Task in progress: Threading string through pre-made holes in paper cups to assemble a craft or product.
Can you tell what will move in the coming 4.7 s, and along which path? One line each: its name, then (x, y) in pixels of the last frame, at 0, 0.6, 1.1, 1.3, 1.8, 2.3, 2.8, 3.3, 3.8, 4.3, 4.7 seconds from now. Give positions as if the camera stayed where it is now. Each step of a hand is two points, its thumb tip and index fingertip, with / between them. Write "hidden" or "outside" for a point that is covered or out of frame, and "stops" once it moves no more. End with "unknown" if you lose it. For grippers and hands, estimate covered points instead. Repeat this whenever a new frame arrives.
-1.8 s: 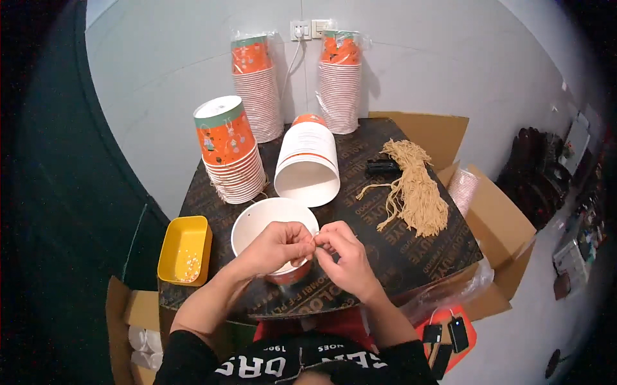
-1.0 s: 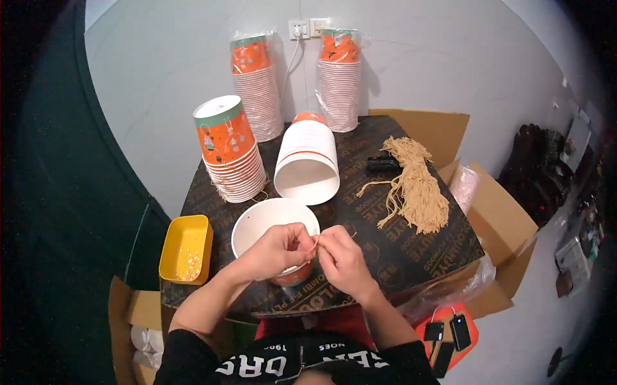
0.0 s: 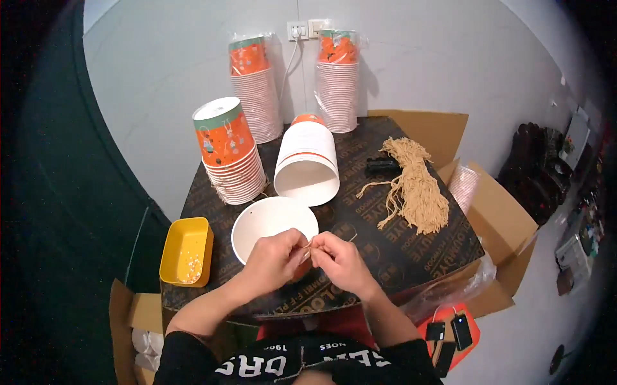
orange and green paper cup: (275, 237) (274, 233) (278, 234) (277, 234) (277, 235) (282, 233) (282, 234) (281, 234) (286, 258) (294, 259) (274, 238)
piece of tan string: (310, 248) (310, 252) (310, 250) (308, 251) (311, 250) (308, 252) (322, 260) (338, 266) (328, 245) (337, 222) (325, 240)
left hand: (306, 250)/(300, 247) (296, 239)/(290, 238) (299, 257)/(296, 251) (301, 262)/(298, 257) (306, 253)/(302, 251) (302, 249)/(301, 246) (300, 254)/(300, 253) (293, 253)/(294, 252) (244, 245)/(260, 238) (258, 290)/(264, 292) (269, 273)/(272, 271)
right hand: (314, 251)/(310, 250) (316, 268)/(315, 264) (314, 248)/(315, 246) (312, 247)/(311, 246) (310, 256)/(311, 251) (311, 254)/(308, 257) (333, 254)/(329, 249) (352, 261)/(350, 256) (325, 249)/(325, 256) (347, 225)/(347, 213) (344, 247)/(343, 249)

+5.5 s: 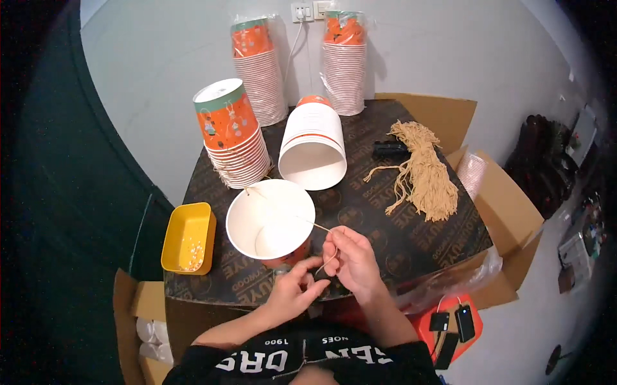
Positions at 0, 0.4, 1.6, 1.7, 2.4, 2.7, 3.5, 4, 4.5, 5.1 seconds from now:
piece of tan string: (318, 226) (314, 222) (307, 221) (307, 218) (305, 214) (304, 213) (306, 210) (306, 210) (309, 218) (305, 215)
left hand: (324, 282)/(319, 264) (309, 278)/(310, 275) (284, 273)/(285, 271) (275, 268)/(277, 267) (264, 263)/(266, 265) unknown
right hand: (338, 229)/(329, 238) (334, 250)/(334, 235) (314, 267)/(315, 263) (317, 262)/(319, 258) (303, 264)/(309, 266) (301, 261)/(308, 265) (297, 252)/(303, 253) (302, 255)/(305, 251) (321, 241)/(319, 232) (316, 235)/(312, 228)

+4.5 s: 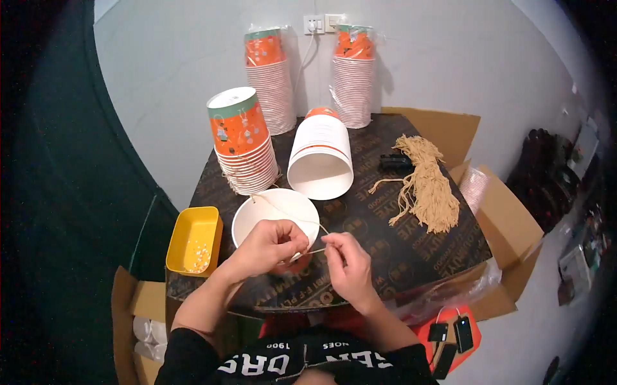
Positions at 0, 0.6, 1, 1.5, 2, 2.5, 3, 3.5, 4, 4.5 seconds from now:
piece of tan string: (318, 225) (314, 222) (315, 219) (319, 223) (318, 221) (316, 221) (314, 221) (316, 225) (310, 230) (303, 225)
left hand: (302, 248)/(303, 251) (307, 242)/(303, 244) (308, 244)/(304, 247) (311, 241)/(306, 242) (311, 251)/(306, 247) (303, 247)/(299, 240) (307, 246)/(301, 240) (303, 243)/(295, 239) (296, 236)/(291, 233) (299, 251)/(296, 246)
right hand: (328, 247)/(326, 239) (323, 242)/(321, 235) (317, 244)/(317, 235) (318, 246)/(323, 243) (320, 241)/(319, 235) (319, 240)/(316, 232) (316, 242)/(315, 237) (316, 246)/(318, 243) (316, 254)/(315, 249) (311, 241)/(313, 239)

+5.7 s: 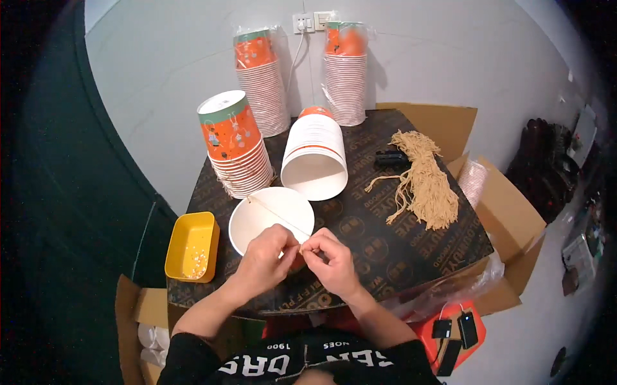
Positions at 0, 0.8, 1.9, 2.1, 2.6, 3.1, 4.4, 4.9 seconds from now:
orange and green paper cup: (272, 226) (275, 227) (281, 231) (200, 192) (170, 98) (219, 109) (228, 123) (228, 123)
piece of tan string: (299, 229) (303, 229) (317, 239) (270, 208) (189, 147) hidden hidden hidden
left hand: (294, 249)/(290, 245) (294, 249)/(288, 248) (238, 227)/(235, 242) (192, 199)/(187, 206) (206, 89)/(196, 100) (250, 130)/(245, 131) (316, 253)/(306, 255) (311, 258)/(302, 258)
right hand: (304, 251)/(305, 251) (307, 254)/(310, 249) (372, 246)/(368, 241) (378, 247)/(374, 244) (368, 256)/(362, 253) (367, 257)/(360, 255) (355, 182)/(362, 179) (355, 185)/(360, 181)

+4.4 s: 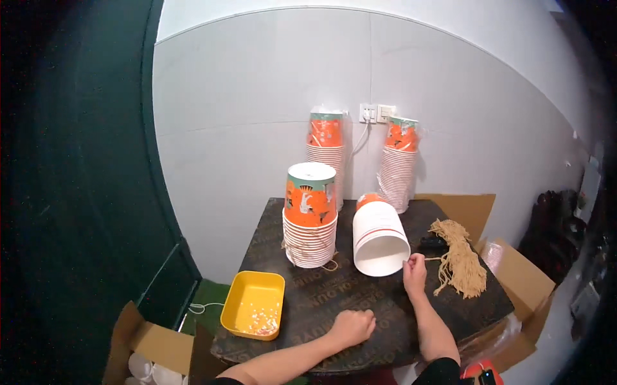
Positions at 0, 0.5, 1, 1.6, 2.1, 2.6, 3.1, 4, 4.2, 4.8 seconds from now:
orange and green paper cup: (381, 252) (381, 252) (381, 252) (379, 252) (383, 255) (379, 263) (356, 283) (368, 274) (367, 274) (357, 267)
left hand: (375, 320)/(365, 321) (371, 323)/(362, 324) (368, 322)/(357, 325) (354, 259)/(348, 256) (354, 262)/(349, 262) (343, 261)/(342, 249) (303, 257)/(323, 259) (347, 303)/(350, 295) (348, 304)/(352, 296) (333, 285)/(334, 280)
right hand: (405, 262)/(411, 259) (406, 264)/(409, 261) (402, 261)/(407, 260) (404, 255)/(408, 256) (406, 260)/(408, 254) (412, 261)/(405, 275) (386, 305)/(377, 312) (449, 283)/(448, 282) (450, 279)/(450, 279) (442, 278)/(444, 281)

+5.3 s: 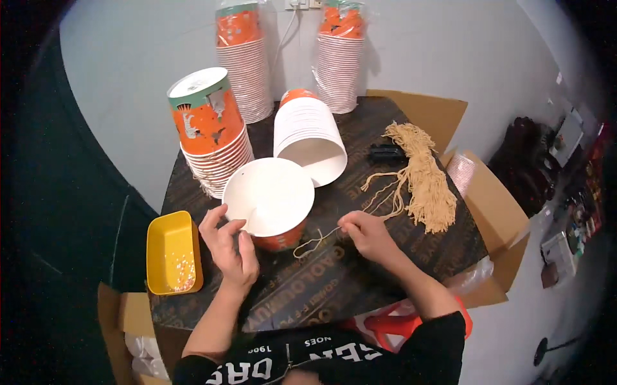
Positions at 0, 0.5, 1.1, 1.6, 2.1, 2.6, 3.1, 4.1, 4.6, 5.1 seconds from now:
piece of tan string: (335, 230) (325, 237) (323, 226) (309, 265) (339, 237) (324, 257) (349, 227) stops
left hand: (243, 233)/(241, 224) (246, 235)/(243, 226) (257, 244)/(258, 239) (298, 252)/(298, 241) (266, 238)/(265, 239) (290, 250)/(290, 247) (281, 246)/(278, 245) (265, 209)/(269, 196) (276, 218)/(286, 206) (273, 215)/(281, 207)
right hand: (345, 224)/(341, 224) (326, 228)/(329, 228) (323, 220)/(326, 221) (304, 249)/(303, 252) (348, 227)/(344, 227) (329, 231)/(328, 223) (306, 248)/(307, 251) (301, 228)/(306, 233) stops

